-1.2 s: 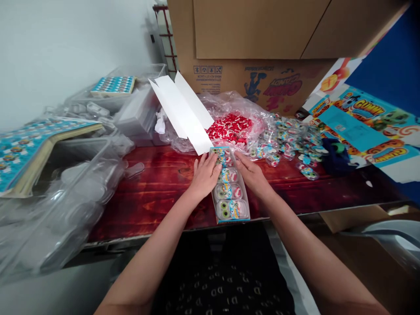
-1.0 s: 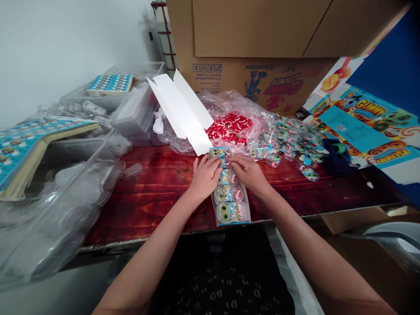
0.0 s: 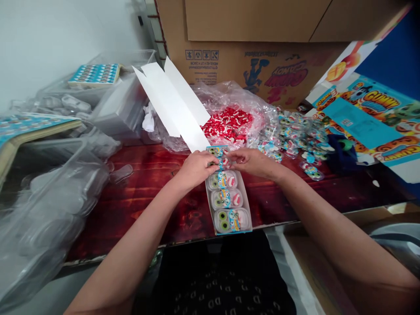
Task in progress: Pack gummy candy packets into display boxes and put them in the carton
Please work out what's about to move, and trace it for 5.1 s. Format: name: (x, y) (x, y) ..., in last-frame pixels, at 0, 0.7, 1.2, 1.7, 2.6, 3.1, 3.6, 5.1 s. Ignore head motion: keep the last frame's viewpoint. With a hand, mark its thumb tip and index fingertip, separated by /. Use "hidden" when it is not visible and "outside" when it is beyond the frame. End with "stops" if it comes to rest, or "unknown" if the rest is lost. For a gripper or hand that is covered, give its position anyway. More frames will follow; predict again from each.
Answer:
blue and white candy display box: (227, 192) (227, 192) (221, 190) (191, 196) (193, 197) (187, 199) (189, 200) (192, 196)
gummy candy packet: (217, 152) (217, 152) (217, 153) (214, 163) (214, 164) (213, 167) (211, 167) (258, 173)
left hand: (218, 167)/(221, 167) (208, 177)/(203, 164) (201, 183)/(203, 166) (180, 181)/(188, 165) (213, 179)/(207, 176) (210, 179)/(207, 178) (208, 177)/(205, 177) (214, 182)/(207, 177)
right hand: (229, 167)/(224, 159) (238, 167)/(236, 155) (236, 174)/(229, 163) (213, 194)/(215, 182) (219, 173)/(212, 171) (216, 175)/(210, 166) (215, 169)/(210, 164) (264, 182)/(258, 166)

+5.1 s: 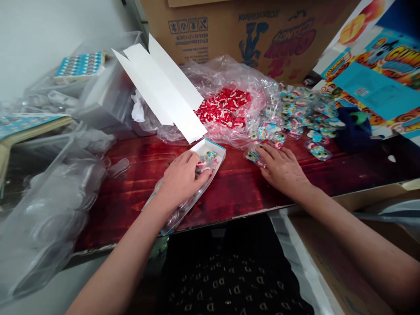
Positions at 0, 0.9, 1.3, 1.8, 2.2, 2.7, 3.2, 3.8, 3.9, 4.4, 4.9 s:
gummy candy packet: (257, 157) (249, 169) (249, 169) (249, 169) (249, 169) (249, 169) (249, 169) (249, 169) (249, 169) (250, 163) (206, 155)
left hand: (208, 169)/(202, 165) (202, 166)/(200, 166) (201, 166)/(199, 166) (201, 167)/(198, 168) (203, 169)/(200, 171) (199, 167)/(201, 171) (200, 169)/(199, 173) stops
right hand: (264, 166)/(256, 150) (209, 159)/(207, 161) (207, 156)/(206, 161) (207, 160)/(204, 166) (206, 163)/(204, 166) (198, 157)/(198, 164) (210, 173)/(194, 166) (234, 157)/(225, 152) (256, 148)/(250, 150) (251, 170)/(255, 163) (212, 156)/(213, 153)

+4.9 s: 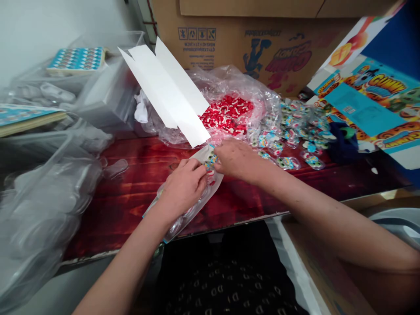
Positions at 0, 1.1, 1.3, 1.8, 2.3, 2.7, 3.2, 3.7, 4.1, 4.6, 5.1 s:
gummy candy packet: hidden hidden (265, 158) (263, 157) (210, 160) (210, 161) (214, 164) (214, 164) hidden hidden hidden
gummy candy packet: (266, 157) (266, 157) (266, 157) (266, 157) (266, 157) (266, 157) (264, 161) (240, 156) (211, 159) stops
right hand: (217, 161)/(218, 158) (241, 157)/(231, 158) (264, 162)/(264, 158) (261, 161)/(262, 157) (213, 161)/(216, 165) (217, 164)/(217, 170) (264, 162)/(262, 159) (243, 166)/(241, 159) (217, 164)/(219, 166) (245, 160)/(232, 157) (291, 171)/(286, 166)

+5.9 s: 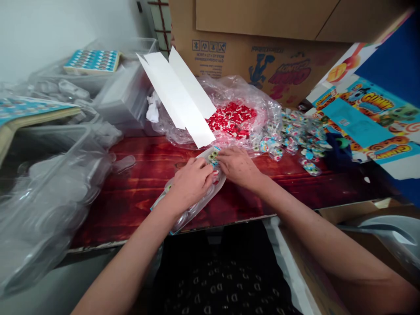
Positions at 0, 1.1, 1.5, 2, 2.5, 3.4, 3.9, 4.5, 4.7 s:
blue and white candy display box: (191, 188) (199, 187) (196, 188) (195, 188) (193, 188) (202, 187) (206, 185) stops
gummy candy packet: (311, 168) (293, 165) (263, 175) (254, 170) (224, 160) (214, 158) (221, 157) stops
left hand: (215, 173)/(211, 177) (213, 172)/(209, 176) (214, 173)/(210, 176) (214, 174)/(209, 177) (215, 174)/(211, 177) (214, 173)/(211, 174) (216, 178)/(211, 173) (215, 176)/(214, 168) (216, 177)/(214, 168)
right hand: (220, 162)/(217, 164) (293, 173)/(290, 165) (268, 172)/(263, 167) (249, 174)/(253, 169) (229, 164)/(222, 157) (220, 155)/(213, 154) (232, 157)/(223, 153) (232, 184)/(221, 180) (234, 185)/(221, 183)

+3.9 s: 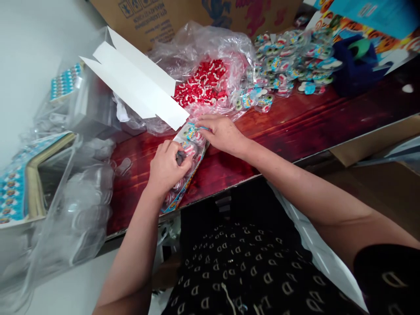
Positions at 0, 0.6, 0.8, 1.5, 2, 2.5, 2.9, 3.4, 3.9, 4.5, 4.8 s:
right hand: (200, 131)/(192, 129) (208, 157)/(198, 157) (211, 158)/(199, 159) (216, 159)/(201, 161) (211, 159)/(204, 159) (207, 157)/(204, 159) (210, 158)/(206, 162) (211, 160)/(203, 162) stops

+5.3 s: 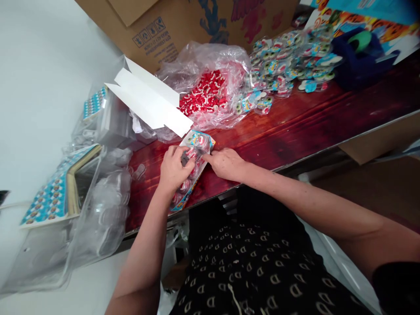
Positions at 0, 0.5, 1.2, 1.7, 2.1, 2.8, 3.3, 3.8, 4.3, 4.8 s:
right hand: (212, 162)/(207, 161) (212, 163)/(202, 159) (209, 163)/(201, 162) (206, 165)/(198, 166) (206, 167)/(197, 166) (213, 165)/(201, 158) stops

